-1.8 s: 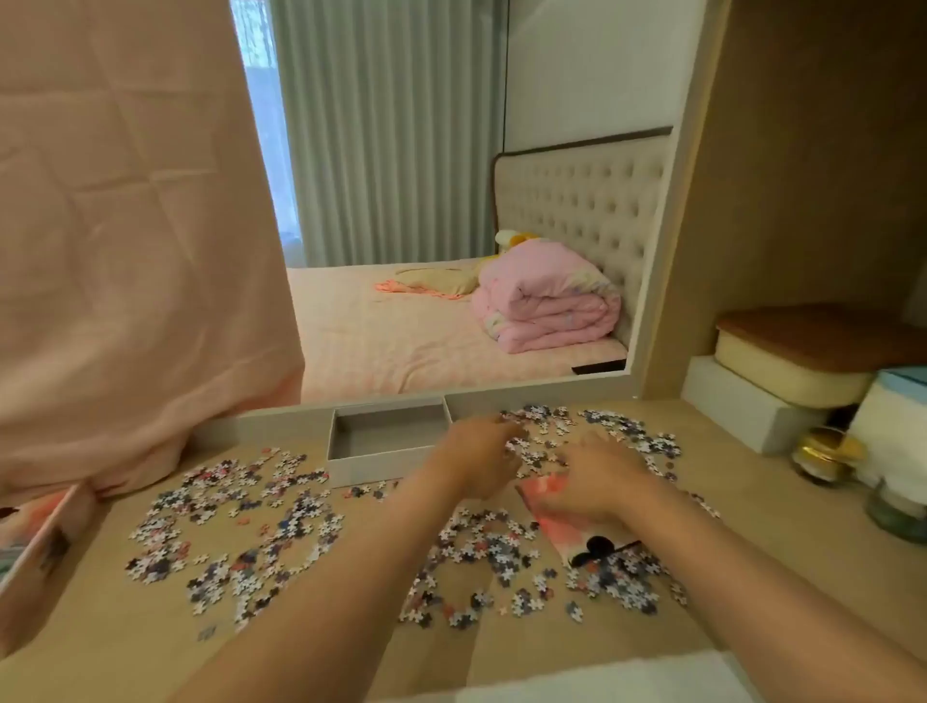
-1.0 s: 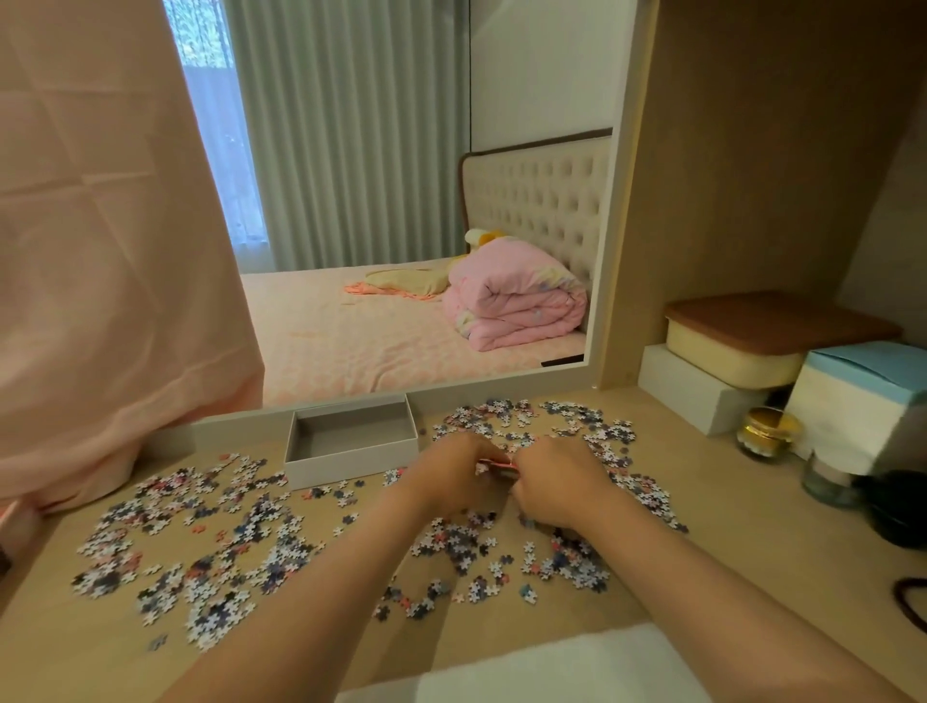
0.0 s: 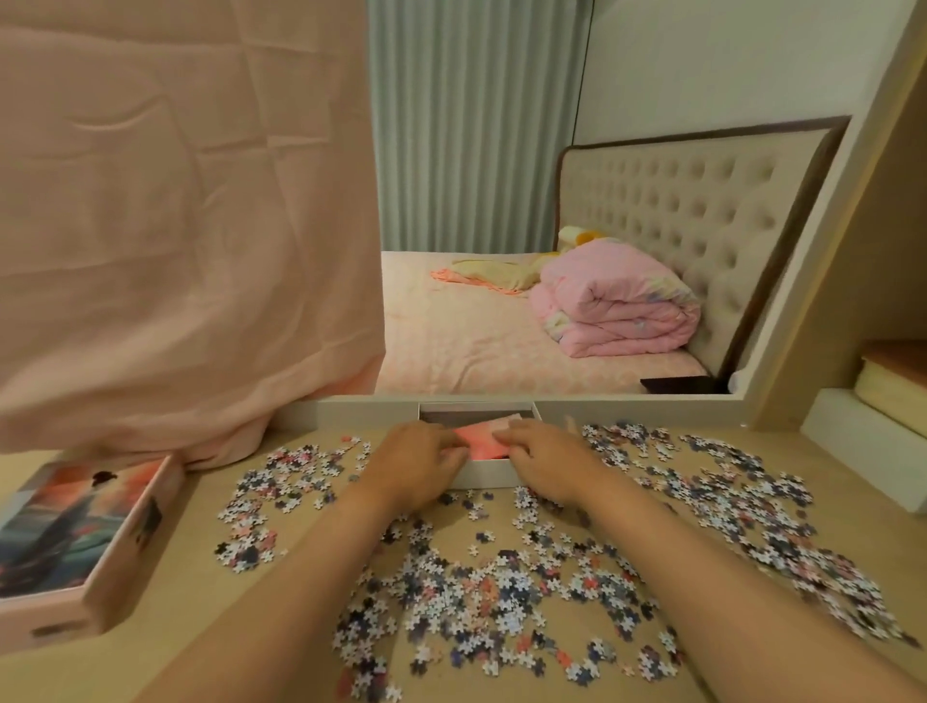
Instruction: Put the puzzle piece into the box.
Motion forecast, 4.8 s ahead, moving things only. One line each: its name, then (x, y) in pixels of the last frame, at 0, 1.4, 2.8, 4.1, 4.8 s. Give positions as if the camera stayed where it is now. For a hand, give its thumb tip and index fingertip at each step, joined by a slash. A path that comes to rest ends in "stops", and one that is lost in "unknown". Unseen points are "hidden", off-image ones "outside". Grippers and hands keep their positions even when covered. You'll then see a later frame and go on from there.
handful of puzzle pieces: hidden (429, 553) (468, 452) hidden hidden
left hand: (465, 445)/(470, 443) (426, 581)/(427, 514) (462, 439)/(463, 428) (426, 563)/(432, 506) (437, 558)/(433, 519)
right hand: (514, 442)/(493, 433) (422, 587)/(438, 515) (484, 441)/(467, 432) (444, 566)/(432, 504) (436, 550)/(436, 514)

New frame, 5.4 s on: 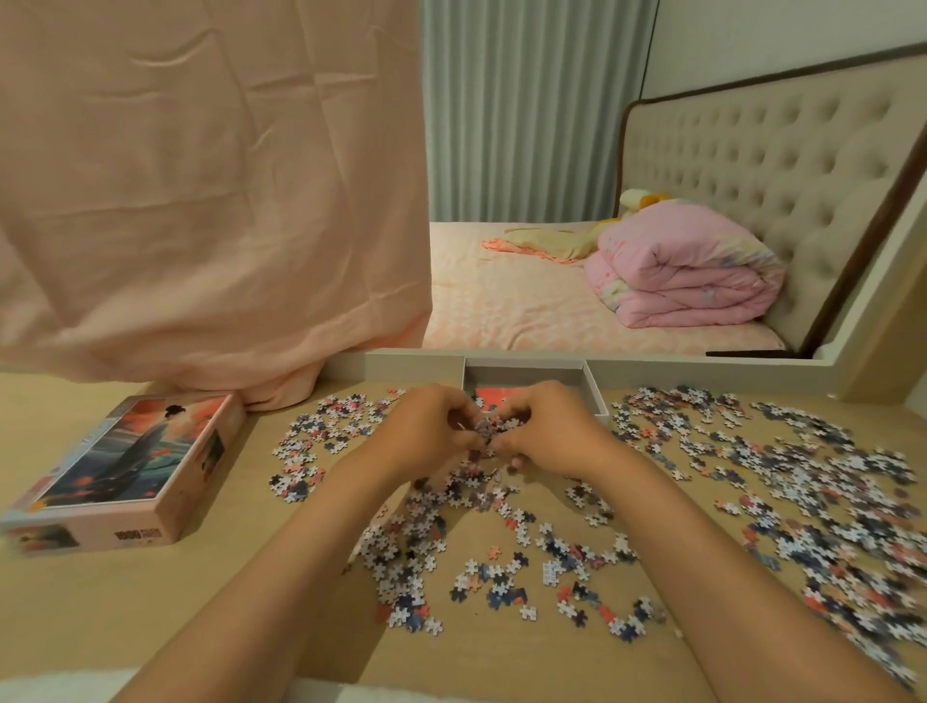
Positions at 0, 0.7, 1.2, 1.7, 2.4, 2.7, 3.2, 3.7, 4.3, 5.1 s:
handful of puzzle pieces: (490, 425) (517, 399) hidden hidden hidden hidden hidden hidden hidden hidden
handful of puzzle pieces: hidden hidden hidden (504, 480) (506, 487) (502, 478) (507, 379) (515, 401) hidden hidden
left hand: (481, 441)/(479, 434) (492, 376)/(496, 375) (513, 490)/(520, 456) (496, 513)/(493, 451) (501, 504)/(511, 463) (502, 500)/(495, 473) (502, 391)/(493, 383) (499, 378)/(510, 380) (453, 452)/(459, 439) (407, 565)/(433, 456)
right hand: (496, 446)/(490, 434) (529, 366)/(518, 362) (569, 471)/(539, 460) (580, 488)/(541, 466) (495, 512)/(504, 462) (492, 499)/(494, 471) (503, 395)/(500, 379) (528, 371)/(517, 367) (483, 464)/(483, 458) (491, 530)/(495, 451)

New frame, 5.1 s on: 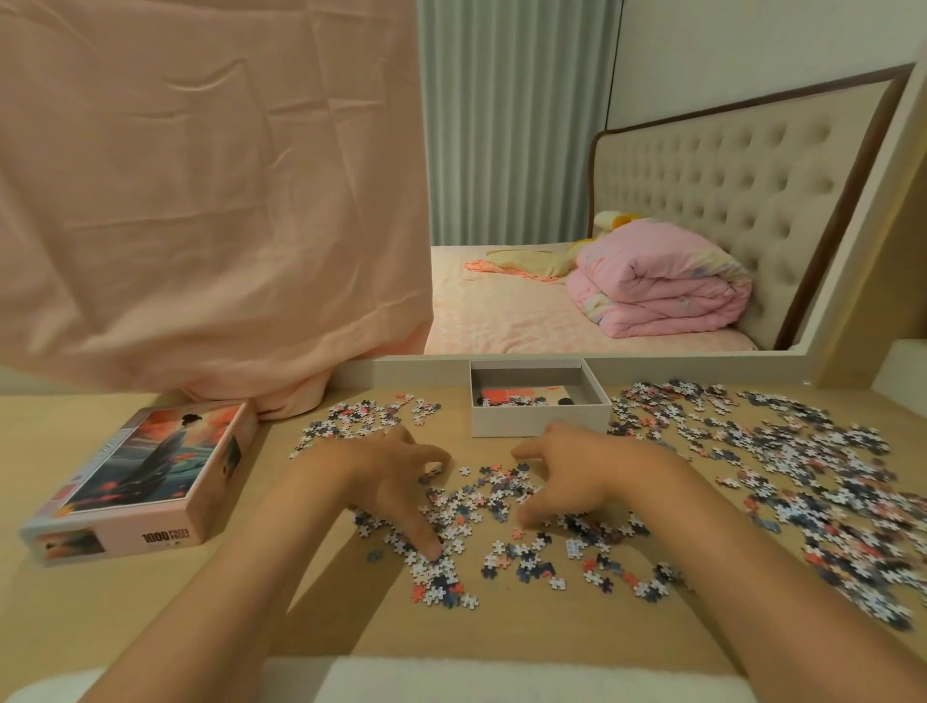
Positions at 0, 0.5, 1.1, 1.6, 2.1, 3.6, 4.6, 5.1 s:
handful of puzzle pieces: (481, 496) (481, 484) (482, 479) (497, 409) (519, 398) hidden hidden hidden
handful of puzzle pieces: hidden hidden hidden hidden hidden (371, 441) (425, 486) (436, 477)
left hand: (437, 552)/(449, 452) (477, 517)/(462, 447) (475, 487)/(482, 468) (489, 414)/(490, 407) (502, 383)/(518, 370) (381, 464)/(369, 414) (409, 513)/(414, 458) (427, 480)/(434, 470)
right hand: (514, 514)/(509, 444) (494, 498)/(519, 455) (476, 494)/(477, 462) (498, 430)/(492, 408) (528, 373)/(513, 367) (394, 432)/(376, 405) (418, 520)/(435, 448) (443, 479)/(434, 475)

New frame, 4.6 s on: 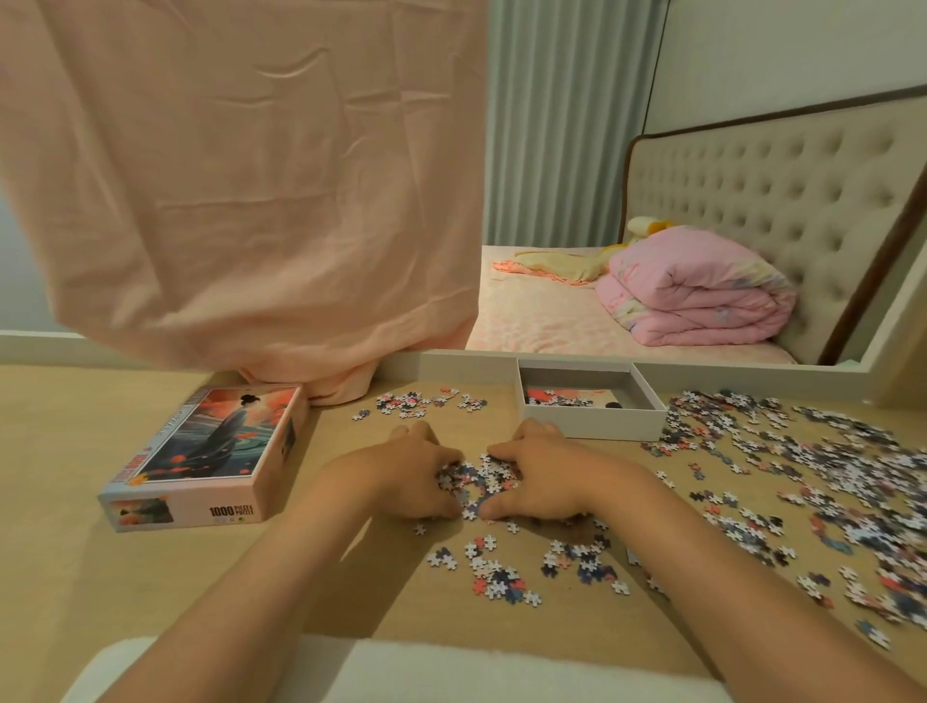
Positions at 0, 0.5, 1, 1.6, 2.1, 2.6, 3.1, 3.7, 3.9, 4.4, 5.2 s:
handful of puzzle pieces: (478, 480) (489, 471) (551, 381) (568, 400) hidden hidden hidden hidden hidden hidden hidden
handful of puzzle pieces: hidden hidden hidden hidden hidden (509, 491) (517, 481) (515, 479) (513, 472) (564, 367) (554, 399)
left hand: (464, 505)/(466, 452) (482, 474)/(488, 464) (542, 385)/(539, 389) (558, 382)/(565, 382) (512, 404)/(516, 389) (506, 512)/(487, 440) (528, 510)/(514, 447) (508, 484)/(508, 467) (513, 477)/(510, 466) (560, 371)/(560, 370) (507, 392)/(501, 368)
right hand: (476, 513)/(487, 443) (498, 474)/(488, 470) (578, 377)/(570, 372) (582, 380)/(572, 377) (530, 412)/(514, 406) (524, 460)/(494, 437) (539, 502)/(529, 448) (512, 495)/(509, 460) (515, 485)/(510, 470) (566, 382)/(566, 365) (557, 369)/(550, 384)

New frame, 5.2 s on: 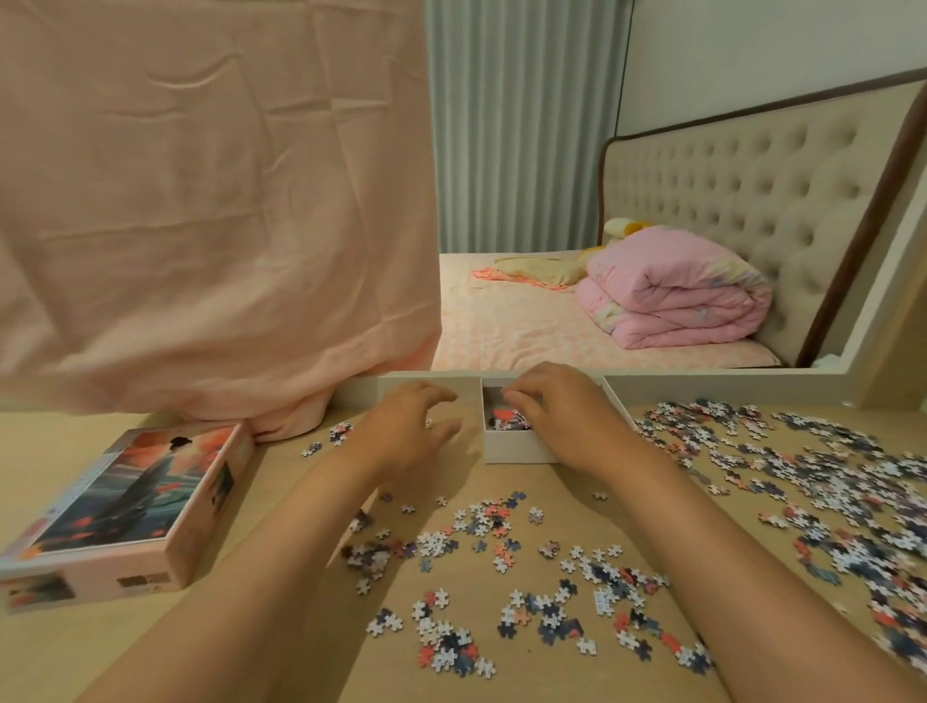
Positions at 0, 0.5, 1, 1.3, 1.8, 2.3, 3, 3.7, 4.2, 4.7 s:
handful of puzzle pieces: hidden (375, 436) (387, 457) (386, 467) (406, 501) (473, 526) (471, 535) (509, 519) (509, 510) (518, 451)
left hand: (461, 418)/(457, 390) (387, 458)/(366, 411) (384, 467)/(390, 422) (370, 447)/(386, 440) (413, 523)/(400, 455) (453, 485)/(427, 451) (490, 569)/(464, 479) (507, 537)/(496, 456) (501, 507)/(508, 491) (511, 450)/(511, 440)
right hand: (512, 391)/(506, 406) (375, 433)/(379, 400) (404, 459)/(398, 465) (400, 441)/(391, 418) (432, 498)/(400, 472) (505, 488)/(477, 472) (483, 550)/(463, 501) (520, 532)/(513, 473) (510, 525)/(506, 494) (532, 482)/(514, 452)

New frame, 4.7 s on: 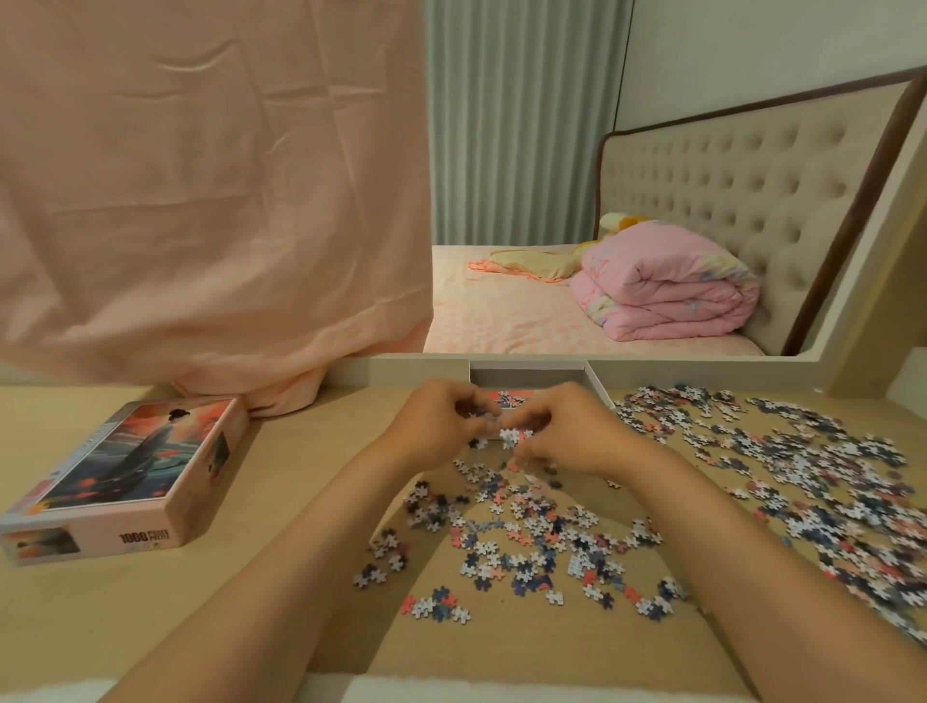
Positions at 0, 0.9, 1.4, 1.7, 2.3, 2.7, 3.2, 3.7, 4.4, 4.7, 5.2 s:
handful of puzzle pieces: (504, 426) (515, 397) hidden hidden hidden hidden hidden hidden hidden hidden hidden
handful of puzzle pieces: hidden hidden (506, 501) (515, 501) (507, 478) (505, 469) (527, 374) hidden hidden hidden hidden
handful of puzzle pieces: hidden hidden hidden hidden hidden hidden hidden hidden (404, 538) (412, 539) (427, 539)
left hand: (497, 425)/(497, 416) (497, 384)/(511, 370) (494, 502)/(513, 465) (510, 532)/(491, 444) (498, 489)/(501, 474) (498, 468)/(498, 462) (512, 391)/(518, 384) (478, 407)/(484, 405) (378, 566)/(382, 481) (400, 531)/(415, 499) (422, 582)/(427, 527)
right hand: (516, 455)/(500, 427) (531, 385)/(521, 380) (505, 518)/(496, 472) (539, 542)/(530, 451) (498, 498)/(496, 470) (513, 485)/(507, 465) (530, 381)/(524, 366) (501, 405)/(491, 405) (413, 551)/(407, 503) (402, 618)/(387, 563) (442, 613)/(430, 581)

